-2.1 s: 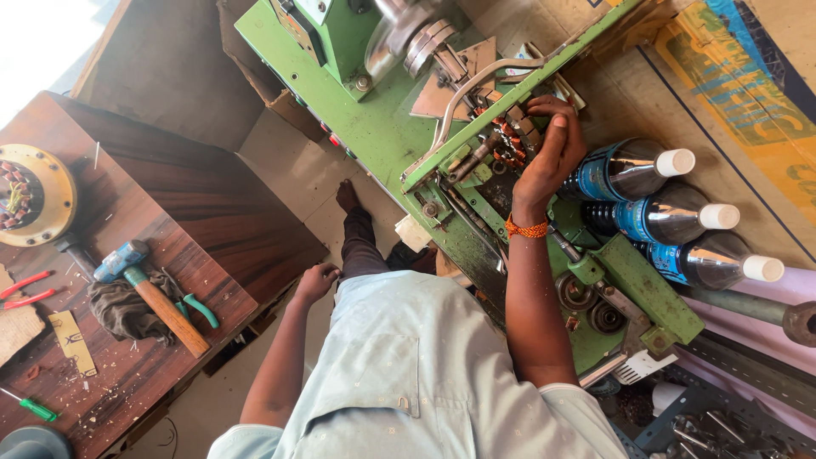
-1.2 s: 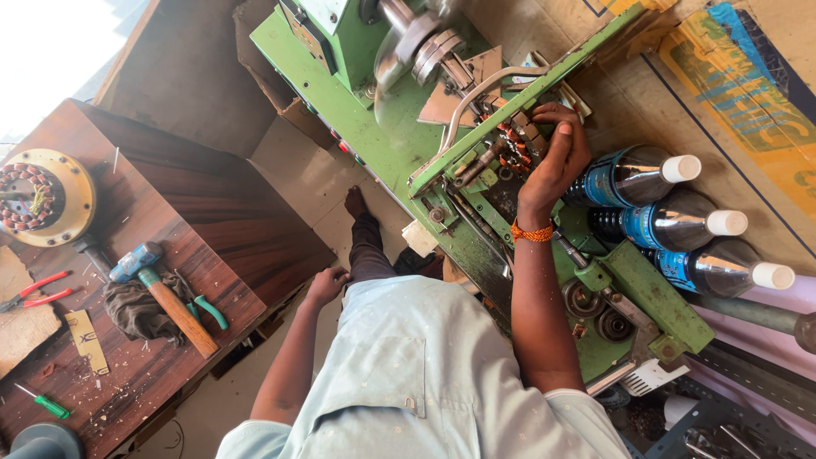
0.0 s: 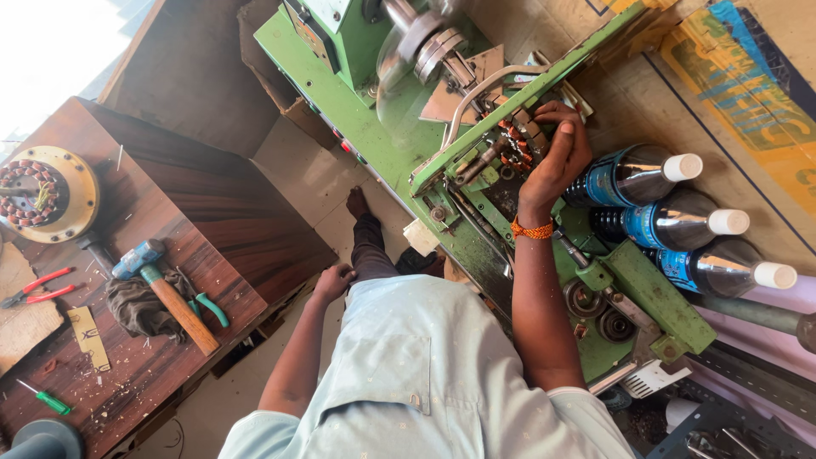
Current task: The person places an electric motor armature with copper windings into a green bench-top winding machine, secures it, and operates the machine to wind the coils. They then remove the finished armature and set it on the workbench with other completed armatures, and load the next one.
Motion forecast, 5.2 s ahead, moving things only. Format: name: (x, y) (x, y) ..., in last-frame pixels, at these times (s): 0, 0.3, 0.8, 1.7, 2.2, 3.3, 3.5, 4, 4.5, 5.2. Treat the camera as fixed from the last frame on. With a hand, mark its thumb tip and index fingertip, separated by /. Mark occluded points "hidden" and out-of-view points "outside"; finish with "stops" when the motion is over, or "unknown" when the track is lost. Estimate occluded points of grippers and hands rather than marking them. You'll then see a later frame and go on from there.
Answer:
steel clamp lever handle: (612, 377) (612, 377) (612, 377) (612, 377) (612, 377) (612, 377) (612, 377) (631, 415) (633, 416) (667, 426)
left hand: (361, 269)/(357, 267) (361, 268)/(357, 267) (361, 269)/(357, 268) (362, 266)/(358, 264) (358, 266)/(357, 264) (345, 190)/(346, 188) (358, 179)/(364, 177) (403, 142)/(410, 133) unknown
right hand: (566, 123)/(542, 123) (569, 123)/(544, 121) (567, 123)/(543, 121) (565, 120)/(540, 120) (565, 119)/(538, 121) (635, 155)/(614, 147) (725, 307)/(705, 302) (638, 446)/(614, 437) (640, 450)/(614, 441) outside

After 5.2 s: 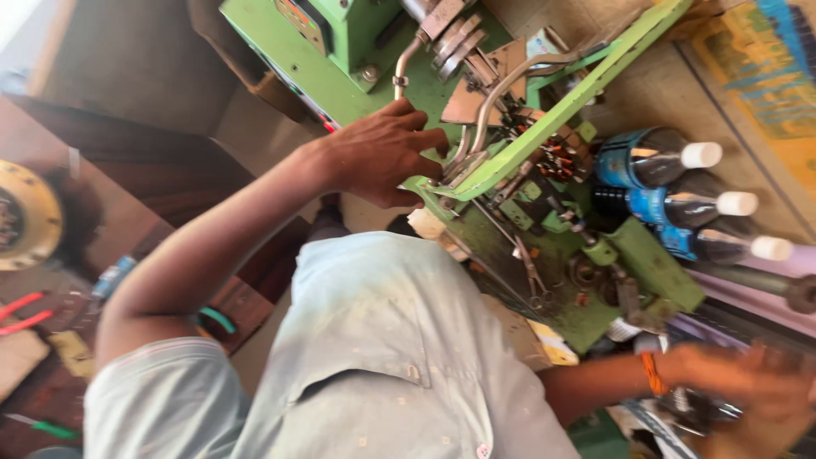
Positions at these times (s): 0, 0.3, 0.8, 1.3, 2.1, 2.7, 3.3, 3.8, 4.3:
copper-wound motor armature: (551, 147) (547, 139) (564, 152) (591, 158) (577, 157) (593, 160) (571, 160) (562, 155) (551, 155)
steel clamp lever handle: (649, 368) (668, 373) (668, 373) (668, 373) (668, 373) (668, 373) (651, 376) (644, 372) (632, 369)
left hand: (419, 205)/(436, 181) (421, 201)/(439, 181) (456, 129)/(470, 130) (550, 158)/(550, 137) (534, 160)/(534, 129) (544, 151)/(542, 137) (521, 153)/(516, 123) (522, 148)/(519, 117) (510, 150)/(505, 135)
right hand: (776, 332)/(774, 333) (547, 139)/(557, 118) (599, 162)/(602, 131) (609, 152)/(610, 131) (602, 149)/(606, 127) (773, 425)/(739, 423) (684, 404)/(651, 412) (675, 405)/(630, 405) (648, 399)/(625, 407)

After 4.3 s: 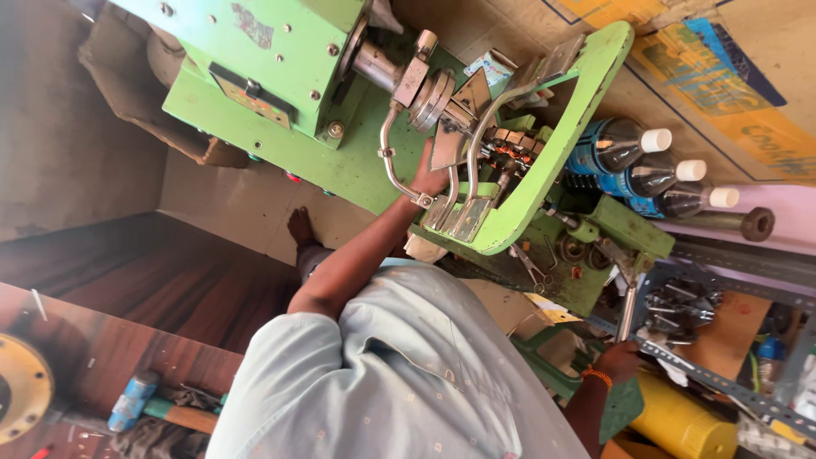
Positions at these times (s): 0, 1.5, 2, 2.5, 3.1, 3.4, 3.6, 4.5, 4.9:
copper-wound motor armature: (513, 149) (528, 135) (517, 126) (503, 110) (477, 114) (474, 116) (482, 119) (490, 117) (493, 115)
steel clamp lever handle: (627, 312) (612, 328) stops
left hand: (471, 151)/(462, 138) (527, 9)/(512, 10) (351, 158)/(356, 160) (309, 177)/(287, 167) (304, 243)/(273, 228) (288, 268)/(255, 256) (267, 282)/(230, 271) (294, 310)/(291, 315) (288, 306)/(289, 318)
right hand: (645, 331)/(627, 343) (530, 110)/(529, 107) (527, 102)/(520, 101) (518, 91)/(510, 89) (475, 87)/(477, 92) (470, 93)/(473, 93) (489, 108)/(480, 92) (513, 109)/(499, 77) (522, 108)/(508, 88)

